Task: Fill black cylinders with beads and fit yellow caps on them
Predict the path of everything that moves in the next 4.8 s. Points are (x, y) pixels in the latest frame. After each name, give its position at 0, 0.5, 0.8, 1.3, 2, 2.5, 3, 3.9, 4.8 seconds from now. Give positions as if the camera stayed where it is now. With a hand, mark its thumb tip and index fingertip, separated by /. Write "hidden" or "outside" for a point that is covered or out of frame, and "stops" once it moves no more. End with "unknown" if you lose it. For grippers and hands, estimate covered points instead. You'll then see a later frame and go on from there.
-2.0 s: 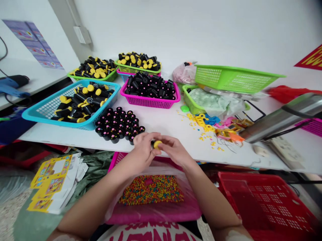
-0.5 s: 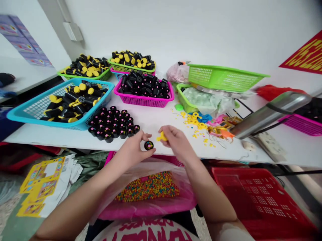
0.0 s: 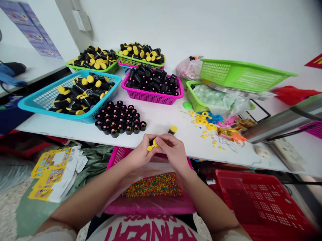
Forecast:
black cylinder: (152, 143) (152, 148) (150, 149) (154, 152) (155, 155) (157, 152) (157, 151) (178, 138) (179, 137)
yellow cap: (154, 144) (153, 142) (151, 143) (153, 146) (156, 150) (155, 147) (154, 149) (175, 135) (181, 135)
black cylinder: (143, 125) (143, 125) (143, 125) (143, 125) (143, 125) (143, 125) (143, 125) (144, 124) (174, 154)
left hand: (159, 147)/(156, 136) (151, 137)/(149, 135) (149, 135)/(152, 134) (153, 140)/(156, 137) (159, 152)/(161, 140) (156, 148)/(157, 129) (157, 154)/(156, 132) (145, 126)/(142, 124) (180, 163)/(180, 152)
right hand: (156, 139)/(157, 136) (152, 150)/(154, 142) (149, 157)/(150, 142) (158, 158)/(152, 146) (153, 157)/(153, 146) (152, 155)/(152, 146) (152, 156)/(153, 150) (174, 142)/(175, 135) (198, 119)/(198, 119)

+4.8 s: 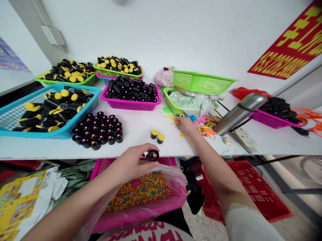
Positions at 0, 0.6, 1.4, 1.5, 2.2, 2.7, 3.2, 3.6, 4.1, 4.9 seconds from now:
black cylinder: (153, 155) (136, 144) (136, 155) (137, 158) (136, 158) (137, 157) (142, 153) (147, 139) stops
yellow cap: hidden (139, 140) (134, 149) (136, 151) (135, 151) (138, 150) (140, 147) (148, 136) stops
yellow cap: hidden hidden hidden hidden hidden hidden hidden hidden (174, 112) (139, 145)
left hand: (158, 162)/(158, 153) (142, 148)/(142, 142) (137, 143)/(137, 147) (138, 146)/(138, 148) (138, 145)/(140, 148) (132, 144)/(139, 140) (143, 152)/(135, 137) (153, 142)/(145, 127) (122, 139)/(114, 134) (140, 152)/(140, 136)
right hand: (177, 121)/(177, 121) (144, 145)/(139, 143) (142, 159)/(134, 148) (145, 162)/(135, 149) (143, 160)/(137, 148) (141, 159)/(140, 142) (145, 157)/(140, 144) (170, 115)/(171, 115) (172, 112)/(172, 109) (145, 149)/(138, 147)

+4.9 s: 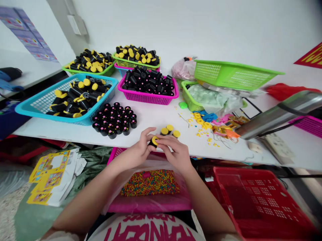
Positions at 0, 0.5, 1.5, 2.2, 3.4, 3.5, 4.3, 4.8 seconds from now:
black cylinder: (152, 143) (151, 151) (151, 158) (158, 135) hidden hidden (157, 136) (157, 136)
yellow cap: (155, 140) (154, 145) (154, 158) (158, 132) stops
black cylinder: hidden hidden hidden hidden (143, 136) (144, 140) (146, 147) (150, 154)
yellow cap: hidden hidden hidden hidden (149, 139) (150, 140) (149, 145) (150, 147)
left hand: (155, 147)/(156, 131) (150, 140)/(150, 135) (155, 164)/(159, 154) (159, 137)/(156, 123) (149, 141)/(143, 133) (149, 144)/(145, 133) (144, 141)/(144, 139) (151, 142)/(152, 142)
right hand: (161, 145)/(154, 142) (151, 155)/(152, 141) (152, 162)/(148, 155) (196, 117)/(197, 114) (158, 145)/(150, 138) (159, 146)/(152, 137) (158, 152)/(149, 143) (152, 158)/(149, 146)

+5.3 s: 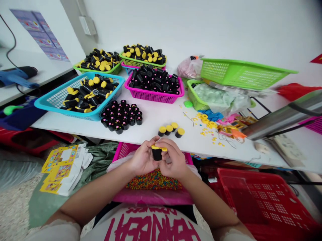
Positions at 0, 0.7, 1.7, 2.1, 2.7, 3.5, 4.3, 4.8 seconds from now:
black cylinder: (157, 154) (153, 158) (161, 154) (157, 134) (162, 128) stops
yellow cap: (156, 147) (155, 158) (162, 156) (158, 132) (163, 126) stops
black cylinder: hidden hidden hidden hidden hidden (156, 140) (157, 147) (160, 152)
yellow cap: hidden hidden hidden hidden hidden (159, 136) (159, 142) (158, 146)
left hand: (155, 142)/(159, 139) (150, 149)/(153, 138) (157, 162)/(167, 152) (153, 137)/(153, 132) (142, 120)/(136, 114) (164, 143)/(156, 134) (155, 138)/(153, 133) (156, 140)/(158, 135)
right hand: (161, 157)/(155, 145) (164, 171)/(156, 148) (157, 160)/(158, 140) (201, 117)/(199, 115) (203, 117)/(201, 114) (171, 138)/(165, 136) (162, 153)/(159, 146) (163, 154)/(159, 143)

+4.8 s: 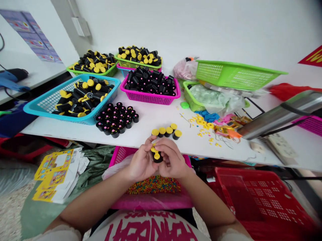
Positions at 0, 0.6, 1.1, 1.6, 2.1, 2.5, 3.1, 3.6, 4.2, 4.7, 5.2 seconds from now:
black cylinder: (157, 157) (154, 154) (146, 140) (154, 135) stops
yellow cap: (155, 151) (158, 155) (147, 137) (154, 132) stops
black cylinder: hidden hidden hidden hidden (141, 119) (165, 145) (159, 148) (160, 158) (157, 155) (142, 142) (148, 136)
yellow cap: hidden hidden hidden hidden (204, 122) (169, 139) (160, 144) (159, 152) (162, 157) (142, 139) (148, 133)
left hand: (153, 144)/(155, 138) (156, 162)/(160, 154) (149, 143)/(139, 122) (147, 131)/(146, 113) (142, 123)/(142, 118) (170, 152)/(172, 134) (159, 148)/(158, 131) (157, 143)/(160, 138) (160, 162)/(164, 148) (143, 144)/(138, 128) (149, 136)/(143, 119)
right hand: (160, 158)/(155, 147) (158, 159)/(153, 144) (188, 124)/(187, 119) (204, 117)/(204, 112) (212, 116)/(208, 117) (179, 142)/(173, 138) (167, 156)/(164, 148) (163, 160)/(158, 148) (163, 162)/(150, 149) (191, 132)/(189, 123) (202, 122)/(202, 118)

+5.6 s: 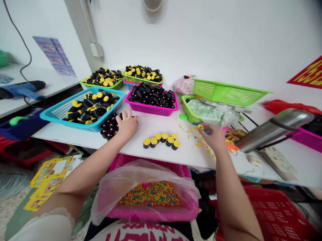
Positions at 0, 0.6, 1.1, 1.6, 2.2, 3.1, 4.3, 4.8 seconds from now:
black cylinder: hidden (152, 131) (153, 149) (151, 150) (154, 161) (149, 164) (151, 138) (151, 138)
yellow cap: (200, 126) (177, 128) (159, 140) (152, 148) (154, 154) (149, 166) (151, 136) (151, 136)
yellow cap: hidden hidden hidden hidden hidden hidden (201, 123) (185, 133)
left hand: (136, 121)/(136, 119) (154, 136)/(158, 130) (157, 153)/(155, 139) (150, 148)/(147, 145) (151, 143)/(153, 145) (147, 163)/(159, 160) (133, 133)/(126, 128) (136, 137)/(131, 134)
right hand: (198, 128)/(200, 125) (177, 136)/(178, 126) (162, 148)/(157, 140) (156, 161)/(150, 149) (157, 161)/(152, 149) (148, 165)/(143, 161) (201, 125)/(200, 121) (187, 133)/(188, 131)

